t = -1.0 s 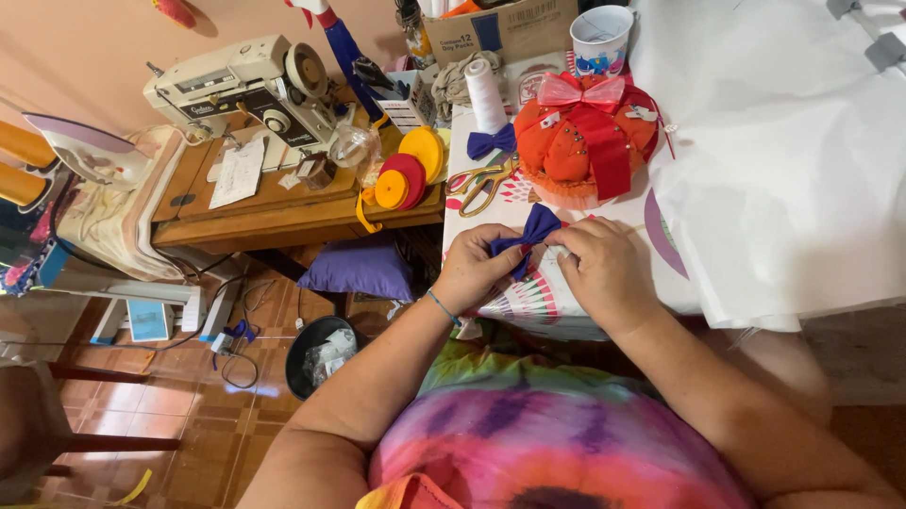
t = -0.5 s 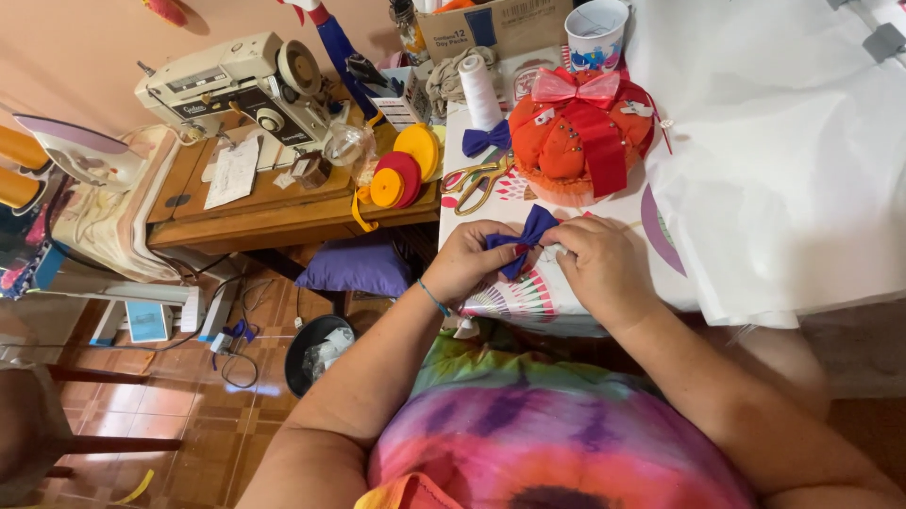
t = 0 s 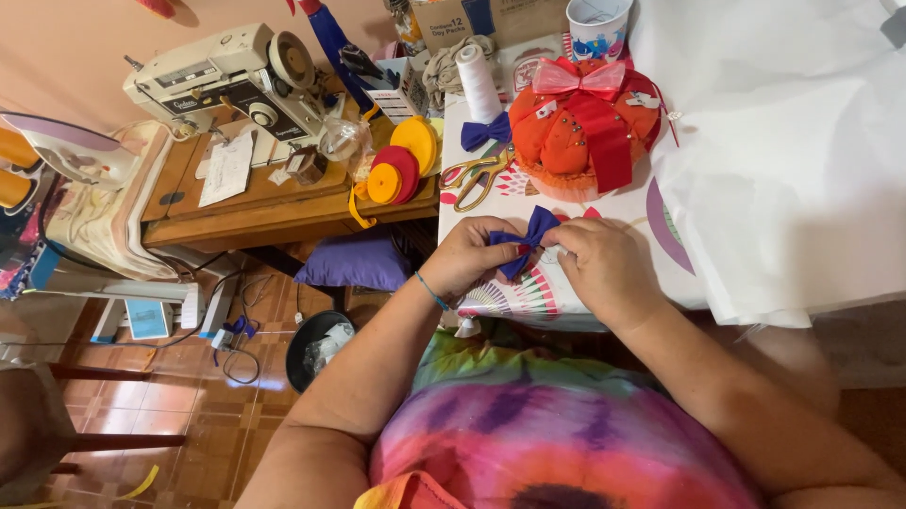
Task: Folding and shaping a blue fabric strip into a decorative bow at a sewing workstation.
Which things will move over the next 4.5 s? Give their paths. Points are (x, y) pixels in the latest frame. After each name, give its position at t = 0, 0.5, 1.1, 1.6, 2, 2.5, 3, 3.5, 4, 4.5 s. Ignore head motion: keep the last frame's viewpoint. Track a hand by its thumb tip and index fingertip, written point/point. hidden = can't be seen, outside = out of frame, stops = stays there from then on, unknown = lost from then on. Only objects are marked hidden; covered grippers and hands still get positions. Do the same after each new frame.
blue fabric bow: (527, 245) (533, 247) (548, 245) (533, 239) (526, 238) (496, 211) (506, 208) (511, 218) (513, 220) (518, 229)
left hand: (531, 250)/(533, 246) (535, 254)/(535, 252) (544, 253)/(545, 248) (530, 248)/(537, 245) (528, 248)/(535, 242) (503, 219)/(509, 216) (508, 216)/(512, 212) (517, 225)/(518, 223) (515, 229)/(515, 228) (518, 235)/(520, 237)
right hand: (564, 252)/(548, 241) (567, 253)/(556, 246) (574, 256)/(563, 236) (555, 254)/(541, 241) (542, 241)/(528, 231) (528, 230)/(515, 215) (520, 258)/(516, 247) (551, 231)/(535, 219) (548, 226)/(530, 217) (550, 240)/(538, 226)

